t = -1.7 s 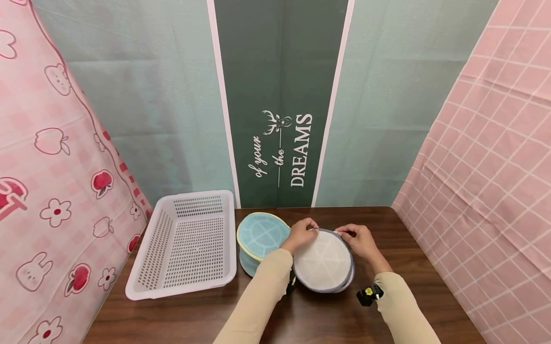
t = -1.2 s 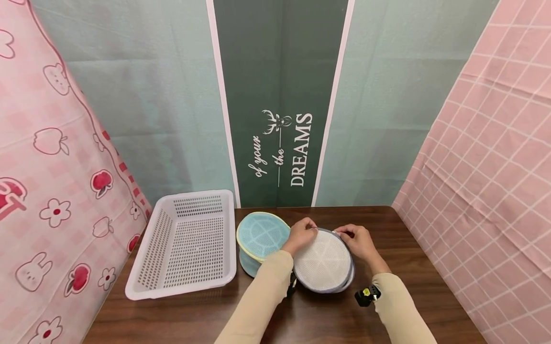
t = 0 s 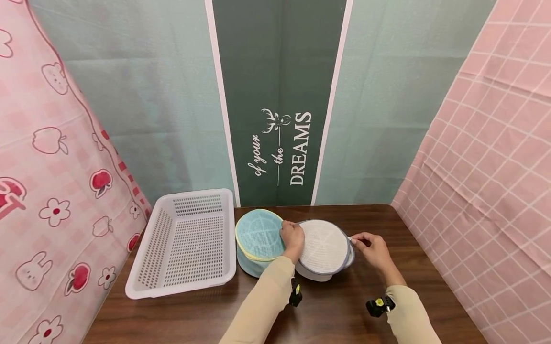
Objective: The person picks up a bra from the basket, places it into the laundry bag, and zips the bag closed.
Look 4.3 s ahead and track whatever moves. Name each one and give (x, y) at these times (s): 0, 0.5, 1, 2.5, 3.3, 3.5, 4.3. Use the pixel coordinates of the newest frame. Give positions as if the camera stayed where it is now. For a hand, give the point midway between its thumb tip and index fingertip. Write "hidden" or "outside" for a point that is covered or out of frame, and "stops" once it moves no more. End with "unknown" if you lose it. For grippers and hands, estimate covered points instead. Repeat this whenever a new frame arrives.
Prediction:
left hand: (301, 226) (304, 229) (308, 223) (324, 230) (320, 230) (322, 231) (307, 226)

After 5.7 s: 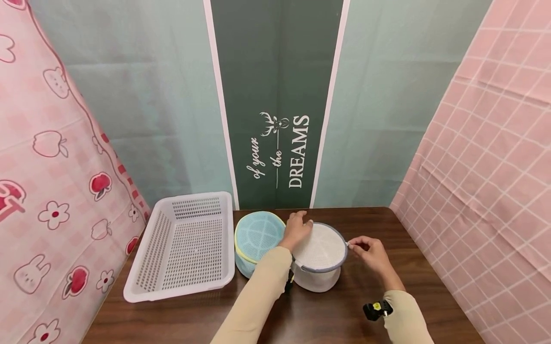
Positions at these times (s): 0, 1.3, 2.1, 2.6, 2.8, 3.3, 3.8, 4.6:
left hand: (315, 218) (317, 232) (300, 226) (302, 229) (301, 229) (312, 218) (319, 226) (313, 233)

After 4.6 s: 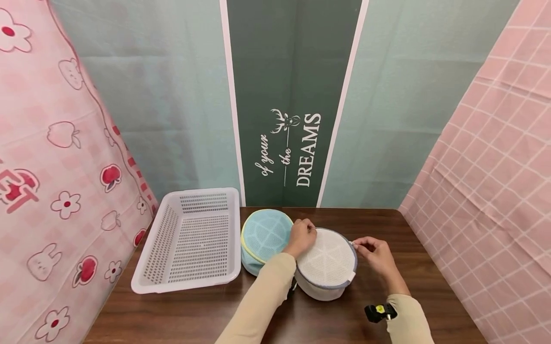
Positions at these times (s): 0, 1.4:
white mesh laundry bag with gray trim: (326, 263) (329, 249)
left hand: (321, 233) (307, 228)

